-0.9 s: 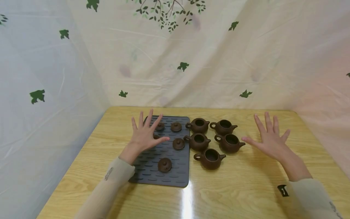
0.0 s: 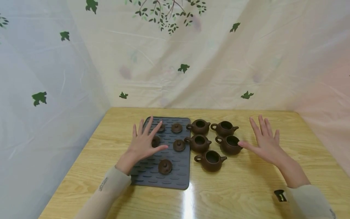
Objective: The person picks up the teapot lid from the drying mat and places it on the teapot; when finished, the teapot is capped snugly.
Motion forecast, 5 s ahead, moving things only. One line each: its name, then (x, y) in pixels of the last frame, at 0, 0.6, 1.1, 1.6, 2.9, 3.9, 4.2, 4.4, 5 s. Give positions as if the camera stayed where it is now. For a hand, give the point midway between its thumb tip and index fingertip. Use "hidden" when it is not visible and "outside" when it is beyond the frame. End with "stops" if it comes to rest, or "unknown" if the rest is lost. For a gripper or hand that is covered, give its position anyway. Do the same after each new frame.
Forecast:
right hand: (246, 129) (244, 131) (241, 131) (237, 132) (222, 147) (216, 156) stops

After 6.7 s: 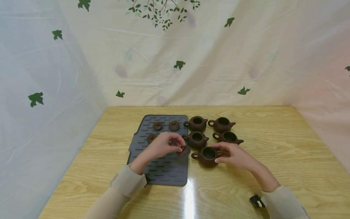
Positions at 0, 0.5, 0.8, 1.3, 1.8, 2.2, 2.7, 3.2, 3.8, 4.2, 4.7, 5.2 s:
brown clay teapot lid: (184, 150) (190, 150) (193, 150) (198, 150) (203, 149) (206, 150) (208, 151) (209, 152) stops
left hand: (184, 148) (190, 148) (194, 148) (199, 147) (204, 146) (206, 146) (208, 147) (208, 148) (211, 148) (213, 148) (212, 146) (207, 144)

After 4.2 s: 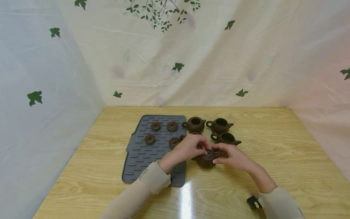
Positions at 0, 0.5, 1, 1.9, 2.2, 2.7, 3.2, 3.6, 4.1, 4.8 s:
left hand: (210, 151) (209, 149) (205, 147) (195, 143) (192, 141) (188, 138) (184, 137) (183, 138) (180, 139) (177, 140)
right hand: (211, 154) (211, 154) (211, 153) (218, 147) (221, 144) (227, 140) (231, 137) stops

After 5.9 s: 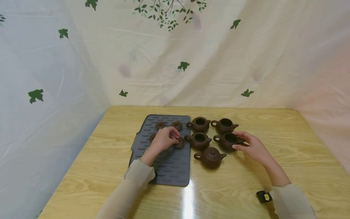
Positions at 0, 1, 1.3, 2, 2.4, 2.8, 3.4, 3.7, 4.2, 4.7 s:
brown clay teapot lid: (179, 142) (182, 140) (183, 139) (193, 136) (201, 135) (211, 134) (225, 136) (231, 138) (233, 140) (233, 140)
left hand: (179, 139) (182, 136) (184, 135) (194, 132) (201, 131) (211, 130) (225, 133) (231, 134) (233, 136) (235, 136)

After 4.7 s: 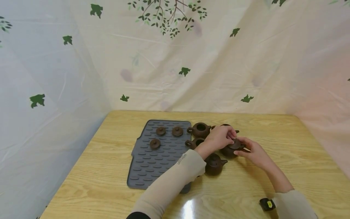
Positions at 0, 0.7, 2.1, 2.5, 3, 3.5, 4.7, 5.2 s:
left hand: (235, 140) (234, 140) (219, 138) (202, 136) (188, 134) (173, 132) (157, 139) (157, 138)
right hand: (234, 144) (234, 144) (240, 139) (230, 138) (217, 136) (207, 139) (204, 141) (204, 141)

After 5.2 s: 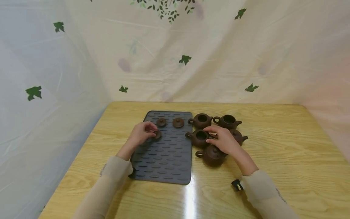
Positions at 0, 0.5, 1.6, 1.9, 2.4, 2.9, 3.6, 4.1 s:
brown clay teapot lid: (156, 134) (161, 132) (170, 126) (173, 126) (177, 127) (182, 130) (190, 131) (195, 133)
left hand: (157, 132) (163, 130) (172, 125) (175, 124) (178, 125) (184, 127) (191, 128) (197, 130)

